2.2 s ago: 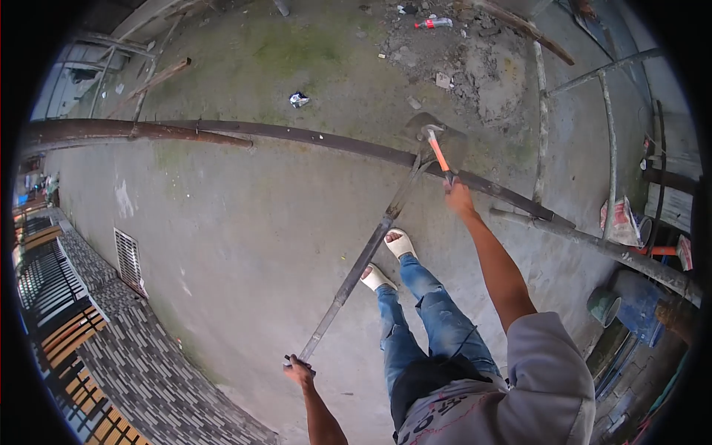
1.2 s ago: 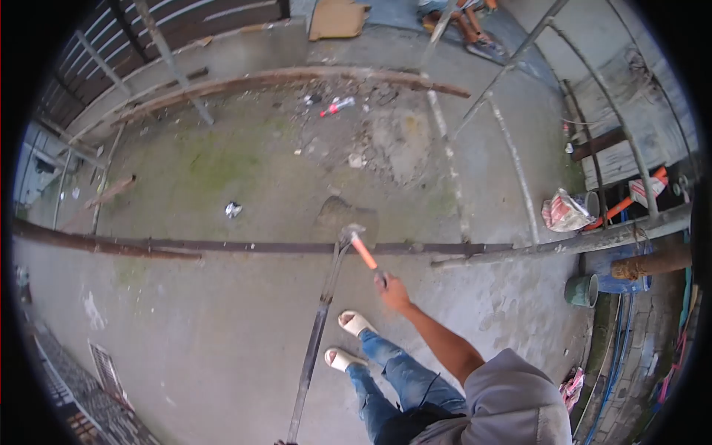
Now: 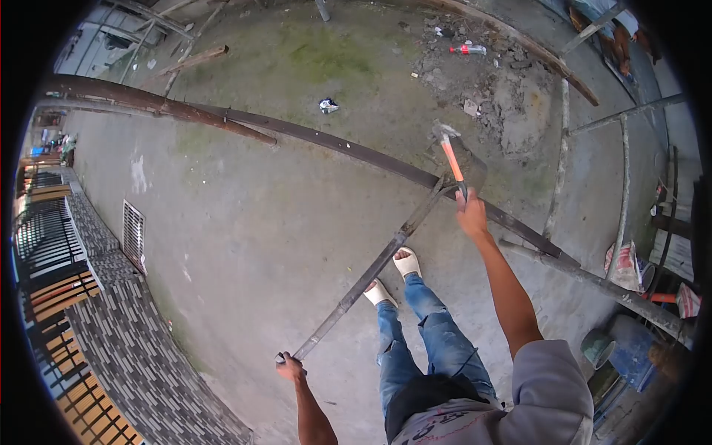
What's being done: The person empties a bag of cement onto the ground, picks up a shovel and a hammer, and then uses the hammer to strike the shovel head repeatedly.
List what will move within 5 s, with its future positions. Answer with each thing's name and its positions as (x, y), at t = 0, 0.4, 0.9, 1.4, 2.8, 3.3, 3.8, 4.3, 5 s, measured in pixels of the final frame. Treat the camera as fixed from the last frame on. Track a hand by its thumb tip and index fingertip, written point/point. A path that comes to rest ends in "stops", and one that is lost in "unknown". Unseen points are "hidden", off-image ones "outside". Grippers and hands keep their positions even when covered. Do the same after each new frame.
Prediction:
long-handled metal shovel: (393, 247) (396, 247) (399, 247) (404, 248) (407, 249) (408, 249) (406, 251) stops
orange-handled claw hammer: (453, 161) (477, 158) (460, 164) (455, 142) (461, 169) (458, 145) (445, 138) (463, 184) (468, 183)
left hand: (284, 351)/(288, 358) (288, 356)/(292, 360) (292, 363)/(295, 367) (293, 364)/(294, 368) (298, 363)/(299, 367) (298, 364)/(300, 369) (297, 365)/(297, 370) (303, 370)/(304, 374) (306, 371)/(308, 377)
right hand: (456, 194)/(464, 194) (484, 178)/(481, 179) (461, 193)/(469, 177) (457, 168)/(463, 151) (464, 194)/(470, 185) (465, 169)/(469, 160) (450, 165)/(456, 156) (452, 214)/(463, 208) (458, 199)/(461, 206)

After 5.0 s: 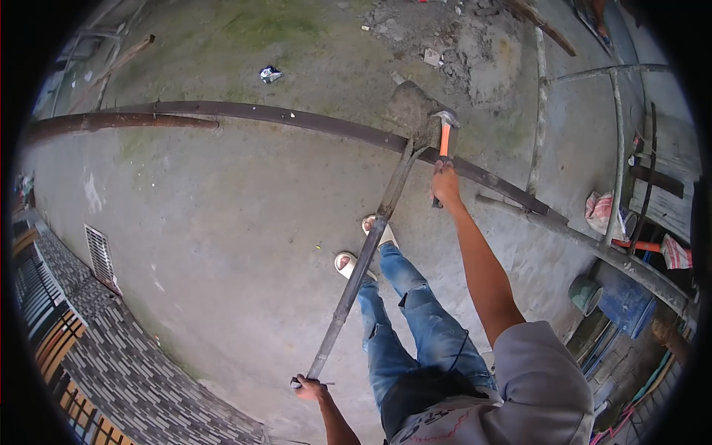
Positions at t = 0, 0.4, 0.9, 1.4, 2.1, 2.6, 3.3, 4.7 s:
long-handled metal shovel: (377, 228) (375, 238) (346, 284) (381, 225) (380, 227) (382, 225) stops
orange-handled claw hammer: (445, 142) (441, 115) (452, 95) (448, 123) (442, 122) (436, 127) (418, 127) (419, 96)
right hand: (435, 162)/(439, 170) (433, 144)/(431, 143) (458, 119)/(463, 128) (443, 144)/(447, 146) (434, 140)/(440, 143) (431, 145)/(441, 144) (417, 158)/(427, 158) (421, 119)/(427, 119)

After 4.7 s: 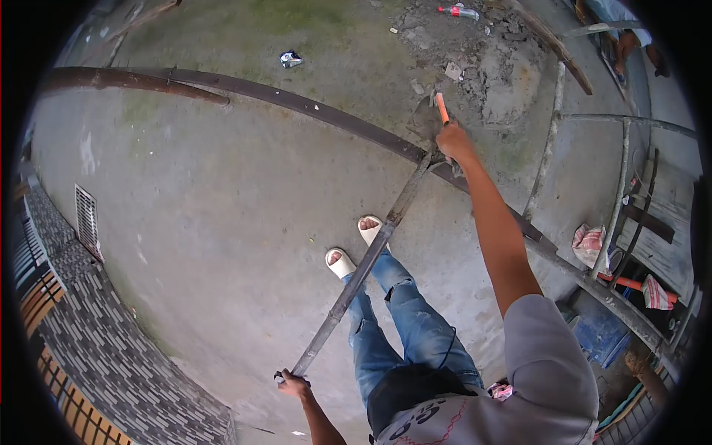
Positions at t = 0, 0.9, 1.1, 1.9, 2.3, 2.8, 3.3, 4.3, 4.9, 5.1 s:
orange-handled claw hammer: (443, 111) (463, 149) (457, 154) (459, 174) (462, 162) (461, 149) (458, 144) (437, 178) (469, 199) (516, 224)
right hand: (441, 133)/(446, 134) (455, 168)/(460, 174) (450, 172)/(454, 178) (458, 191)/(454, 198) (453, 175)/(455, 184) (452, 169)/(455, 176) (447, 153)/(440, 161) (425, 193)/(424, 198) (450, 216)/(451, 218) (486, 231)/(473, 221)

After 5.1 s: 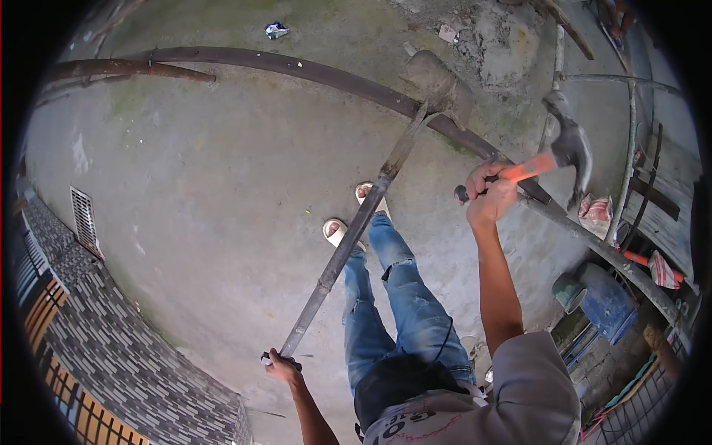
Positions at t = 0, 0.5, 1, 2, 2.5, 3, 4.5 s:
orange-handled claw hammer: (527, 168) (469, 149) (437, 133) (444, 152) (451, 138) (501, 166) (439, 118)
left hand: (269, 350)/(279, 357) (269, 346)/(278, 352) (267, 341)/(275, 347) (268, 342)/(276, 348) (268, 343)/(276, 348) (267, 342)/(275, 350) (297, 362)/(298, 369)
right hand: (493, 175)/(477, 167) (456, 154)/(450, 162) (443, 144)/(455, 151) (465, 170)/(458, 174) (446, 160)/(452, 169) (487, 172)/(477, 167) (431, 130)/(427, 136)

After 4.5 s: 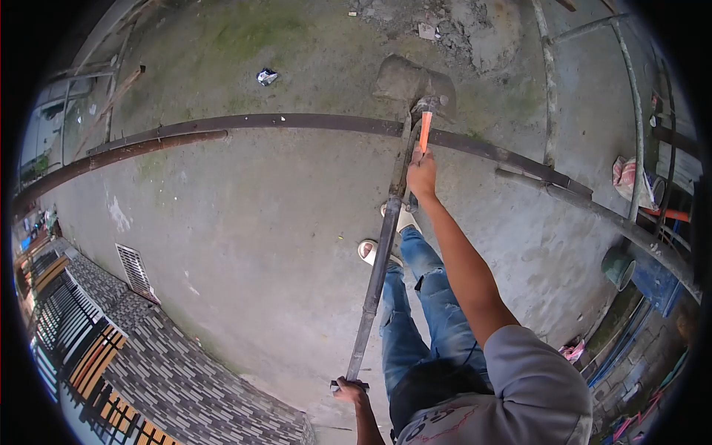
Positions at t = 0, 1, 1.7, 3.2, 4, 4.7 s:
long-handled metal shovel: (393, 209) (399, 222) (394, 226) stops
orange-handled claw hammer: (424, 133) (424, 154) (425, 133) (460, 121) (454, 124) (439, 102)
left hand: (338, 378)/(340, 384) (350, 388)/(352, 391) stops
right hand: (418, 148)/(418, 154) (418, 177)/(422, 177) (420, 153)/(428, 158) (455, 137)/(461, 139) (449, 141)/(457, 144) (437, 129)/(446, 127)

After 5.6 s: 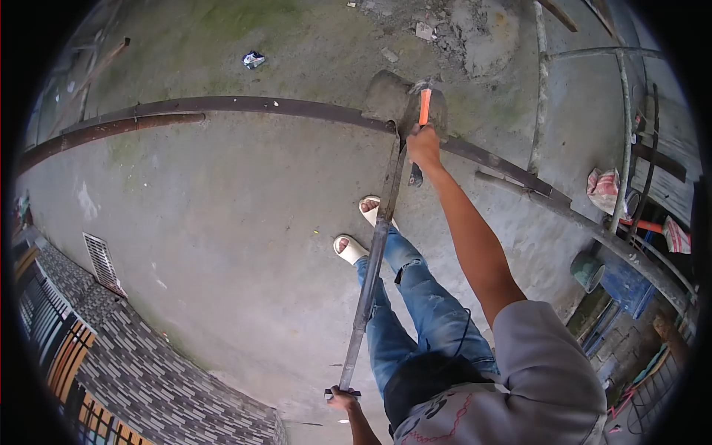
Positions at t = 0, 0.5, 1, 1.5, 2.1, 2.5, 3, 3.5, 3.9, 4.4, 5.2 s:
orange-handled claw hammer: (424, 111) (413, 158) (418, 163) (437, 143) (460, 138) (441, 130) (411, 138) (393, 119) (456, 116) (463, 141) (449, 149)
left hand: (335, 387)/(339, 392) (334, 385)/(335, 388) (332, 381)/(336, 384) (327, 380)/(330, 383) (327, 381)/(331, 384) (327, 377)/(332, 381) (328, 378)/(333, 380) (329, 374)/(333, 376) (328, 376)/(333, 378) stops
right hand: (411, 135)/(416, 141) (403, 181)/(407, 183) (415, 184)/(416, 184) (430, 167)/(436, 163) (445, 162)/(446, 166) (435, 154)/(439, 158) (412, 153)/(418, 157) (394, 139)/(407, 144) (456, 132)/(457, 142) (458, 157)/(459, 168) (443, 162)/(442, 171)

